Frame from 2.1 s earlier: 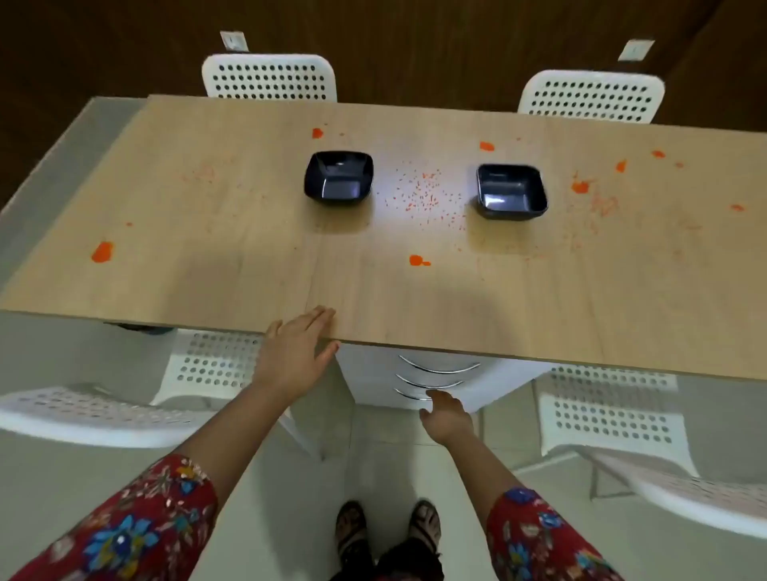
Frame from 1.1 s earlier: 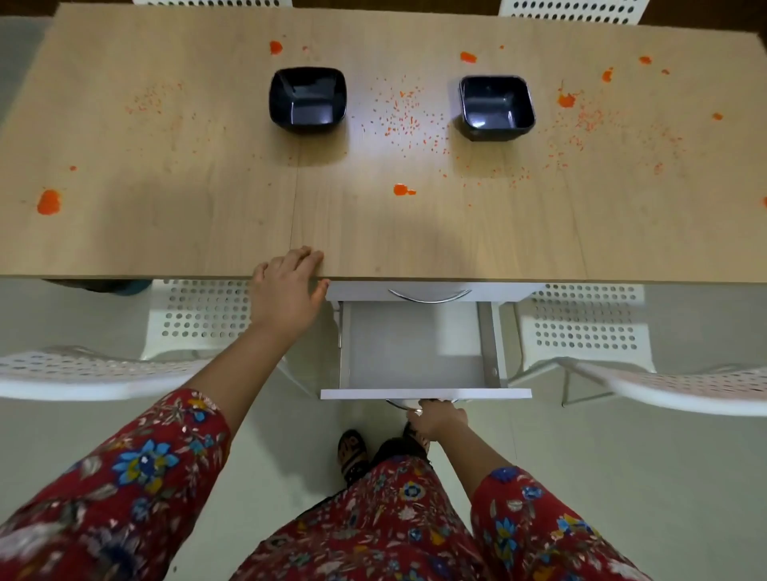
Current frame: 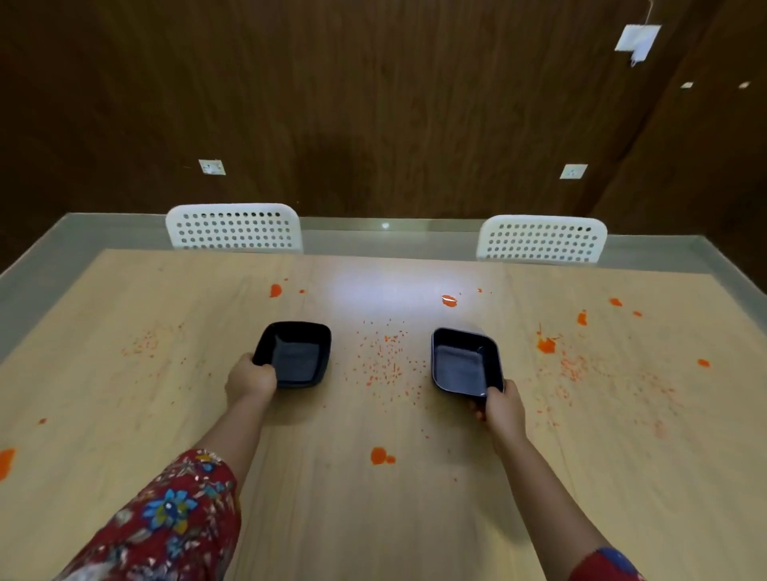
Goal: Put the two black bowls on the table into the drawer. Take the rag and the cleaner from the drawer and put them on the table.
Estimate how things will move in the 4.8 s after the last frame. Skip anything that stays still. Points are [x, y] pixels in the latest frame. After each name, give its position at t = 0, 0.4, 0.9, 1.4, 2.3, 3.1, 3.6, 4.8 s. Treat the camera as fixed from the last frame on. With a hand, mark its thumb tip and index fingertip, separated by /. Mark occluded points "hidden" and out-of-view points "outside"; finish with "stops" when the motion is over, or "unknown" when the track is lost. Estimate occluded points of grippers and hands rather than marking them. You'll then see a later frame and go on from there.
black square bowl: [294, 353] [324, 372] [330, 556] outside hidden hidden hidden hidden
black square bowl: [466, 363] [379, 377] [384, 564] outside outside outside hidden hidden
white drawer with metal handle: outside outside outside outside outside outside [403, 578] hidden
left hand: [265, 370]/[259, 363] [297, 391]/[297, 377] outside/[326, 562] outside/[301, 559] outside/[300, 563] outside/[298, 562] outside/[299, 564] outside
right hand: [488, 393]/[485, 386] [405, 420]/[404, 397] outside outside outside outside outside outside

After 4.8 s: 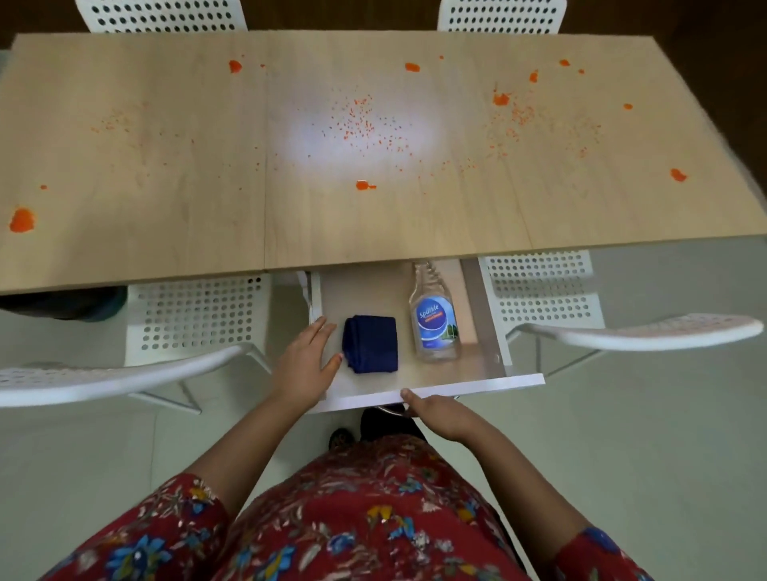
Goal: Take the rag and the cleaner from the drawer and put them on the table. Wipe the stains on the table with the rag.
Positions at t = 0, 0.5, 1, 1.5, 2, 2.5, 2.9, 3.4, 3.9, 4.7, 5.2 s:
white drawer with metal handle: [410, 341] [405, 367] [405, 367] [405, 367] [405, 367] [405, 367] [405, 367] [410, 363] [404, 318] [394, 289] [374, 305]
dark blue rag: [370, 344] [374, 386] [374, 349] [336, 327] [277, 233] [294, 215] [288, 217] [288, 217] [288, 217] [288, 211] [284, 202]
clear spray cleaner bottle with blue nozzle: [433, 314] [433, 314] [433, 314] [412, 343] [382, 209] [344, 139] [337, 150] stops
left hand: [339, 351]/[332, 320] [341, 374]/[338, 348] [374, 346]/[369, 338] [337, 317]/[334, 316] [270, 231]/[264, 227] [285, 226]/[265, 208] [298, 262]/[286, 230] [322, 285]/[304, 239] [325, 266]/[309, 234] [314, 262]/[301, 212] [296, 241]/[294, 217]
right hand: [401, 390]/[408, 417] [382, 378]/[384, 342] [401, 324]/[394, 331] [417, 378]/[430, 344] [369, 256]/[386, 219] [326, 179]/[357, 152] [355, 238]/[366, 224] [418, 463]/[406, 459] [414, 369]/[404, 369] [375, 291]/[375, 290] [322, 187]/[337, 170]

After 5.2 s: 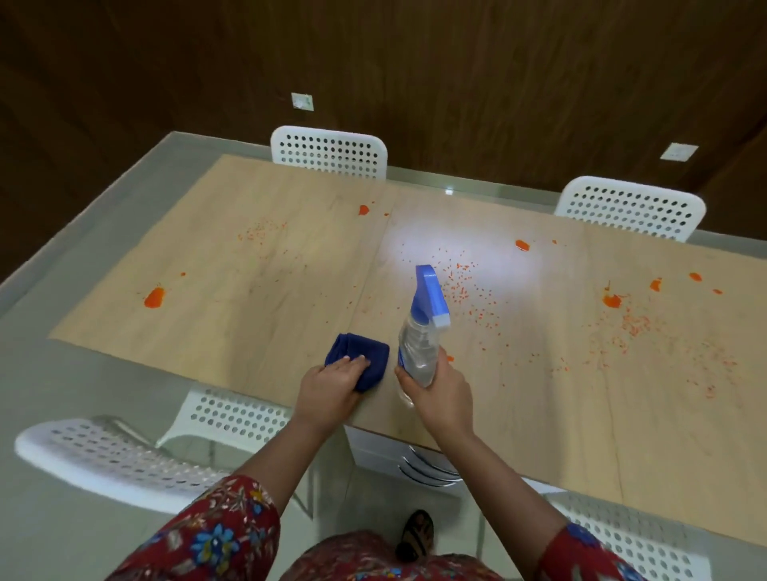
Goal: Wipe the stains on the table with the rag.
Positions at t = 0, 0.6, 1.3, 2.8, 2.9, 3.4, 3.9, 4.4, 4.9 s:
dark blue rag: [360, 359] [198, 355] [427, 348] outside outside [740, 290] [706, 271] [721, 293] outside
clear spray cleaner bottle with blue nozzle: [421, 338] [276, 276] [265, 272] hidden hidden hidden hidden hidden hidden
left hand: [357, 397]/[364, 371] [164, 349]/[179, 347] [392, 332]/[413, 338] [690, 313]/[696, 309] [694, 311]/[698, 308] [641, 294]/[633, 267] [630, 297]/[617, 271] [633, 302]/[617, 272] [666, 353]/[679, 300]
right hand: [399, 366]/[419, 348] [265, 304]/[283, 285] [446, 354]/[443, 357] outside outside [736, 304]/[729, 296] [709, 282]/[696, 272] [722, 303]/[710, 291] outside

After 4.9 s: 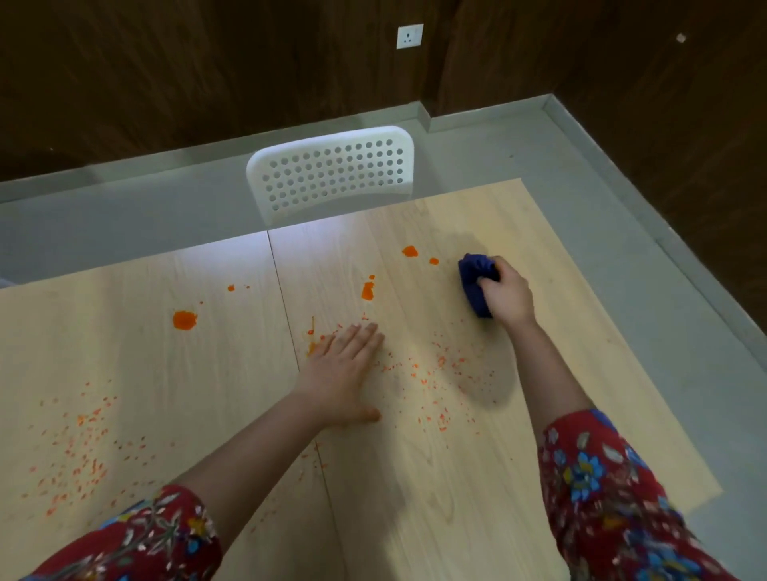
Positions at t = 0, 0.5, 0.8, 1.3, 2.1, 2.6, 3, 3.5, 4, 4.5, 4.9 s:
dark blue rag: [478, 283] [545, 321] [491, 345] [601, 355] [487, 409] [477, 411] [422, 395] [398, 357] [362, 324] [340, 324] [329, 316]
scattered orange lentils: [434, 374] [434, 374] [434, 374] [434, 374] [434, 374] [434, 374] [364, 385] [359, 401] [340, 421] stops
left hand: [384, 404]/[379, 321] [385, 416]/[385, 332] [385, 415]/[385, 330] [386, 414]/[392, 335] [368, 450]/[372, 378] [342, 463]/[321, 376] [334, 458]/[278, 369] [328, 430]/[284, 366] [304, 409]/[281, 362] [288, 404]/[279, 365] [262, 415]/[259, 370]
right hand: [484, 281]/[474, 266] [549, 322]/[546, 305] [499, 345]/[492, 329] [606, 349]/[622, 349] [487, 411]/[494, 391] [477, 419]/[489, 408] [422, 410]/[433, 384] [411, 377]/[399, 348] [376, 332]/[359, 318] [354, 332]/[337, 314] [343, 328]/[328, 305]

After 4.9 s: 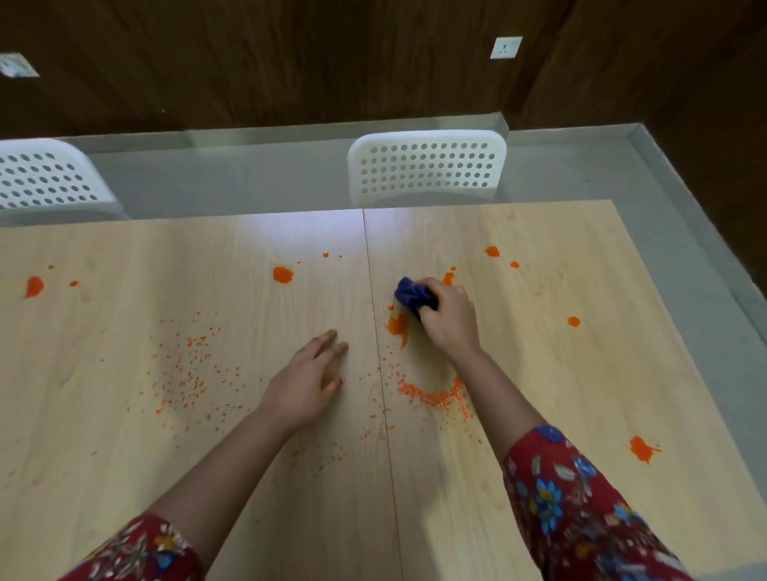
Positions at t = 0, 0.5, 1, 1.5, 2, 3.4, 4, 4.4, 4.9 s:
dark blue rag: [415, 296] [414, 344] [431, 359] [415, 372] [526, 425] [373, 337] [489, 447] [367, 417] [334, 400]
scattered orange lentils: [431, 395] [407, 410] [401, 410] [399, 399] [389, 392] [389, 392] [389, 392] [372, 386] [351, 392]
left hand: [341, 371]/[344, 331] [331, 371]/[343, 331] [330, 375]/[342, 333] [337, 378]/[343, 334] [369, 416]/[365, 363] [280, 400]/[281, 361] [281, 423]/[277, 368] [273, 494]/[272, 381] [276, 443]/[270, 381]
right hand: [426, 309]/[415, 285] [424, 359]/[409, 332] [435, 369]/[425, 342] [424, 391]/[415, 353] [523, 439]/[540, 415] [377, 345]/[378, 320] [487, 446]/[493, 422] [368, 428]/[377, 398] [338, 409]/[343, 380]

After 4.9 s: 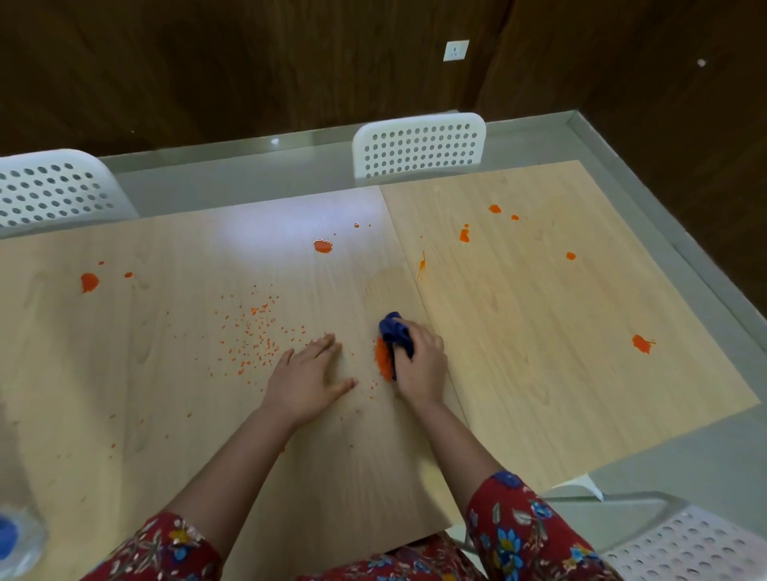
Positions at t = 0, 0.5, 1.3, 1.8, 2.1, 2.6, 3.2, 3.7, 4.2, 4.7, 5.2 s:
dark blue rag: [395, 338] [358, 335] [424, 372] [371, 410] [358, 463] [313, 415] [380, 365] [362, 316] [331, 291] [285, 277] [245, 270]
scattered orange lentils: [383, 357] [360, 360] [341, 368] [341, 368] [341, 368] [338, 360] [285, 357] stops
left hand: [357, 377]/[337, 330] [260, 382]/[236, 339] [247, 380]/[217, 344] [247, 383]/[217, 345] [246, 382]/[217, 345] [226, 373]/[218, 344] [222, 370]/[191, 324] [205, 337]/[183, 305] [201, 338]/[183, 302] [200, 336]/[184, 301] [181, 386]/[123, 344]
right hand: [401, 345]/[400, 320] [366, 340]/[356, 317] [422, 377]/[436, 360] [384, 420]/[362, 400] [376, 471]/[347, 459] [331, 417]/[303, 410] [373, 365]/[398, 347] [363, 315]/[371, 294] [333, 294]/[334, 272] [288, 279]/[284, 261] [250, 273]/[238, 256]

